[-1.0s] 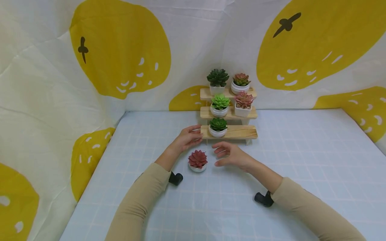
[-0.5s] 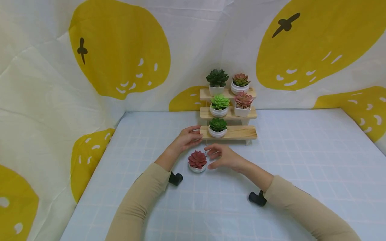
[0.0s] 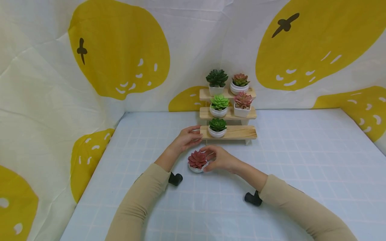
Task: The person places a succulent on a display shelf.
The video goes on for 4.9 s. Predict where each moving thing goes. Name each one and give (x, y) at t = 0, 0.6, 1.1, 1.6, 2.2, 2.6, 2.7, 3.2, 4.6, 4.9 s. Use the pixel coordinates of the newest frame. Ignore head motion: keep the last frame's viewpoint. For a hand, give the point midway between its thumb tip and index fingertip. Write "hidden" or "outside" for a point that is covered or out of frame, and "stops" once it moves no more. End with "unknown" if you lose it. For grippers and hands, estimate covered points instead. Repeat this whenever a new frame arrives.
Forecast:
dark red succulent in round white pot: (197, 161) (197, 161) (197, 162) (198, 163) (201, 161) (205, 160) (206, 160) (210, 159) (227, 150) (231, 146)
right hand: (201, 162) (197, 164) (197, 164) (197, 164) (201, 163) (205, 161) (206, 161) (210, 161) (227, 150) (230, 146)

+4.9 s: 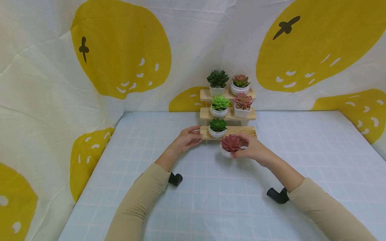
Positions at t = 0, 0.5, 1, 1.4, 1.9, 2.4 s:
dark red succulent in round white pot: (231, 146) (237, 139) (241, 135) (243, 131) (243, 130) hidden
right hand: (231, 147) (237, 139) (241, 134) (243, 131) (243, 129) unknown

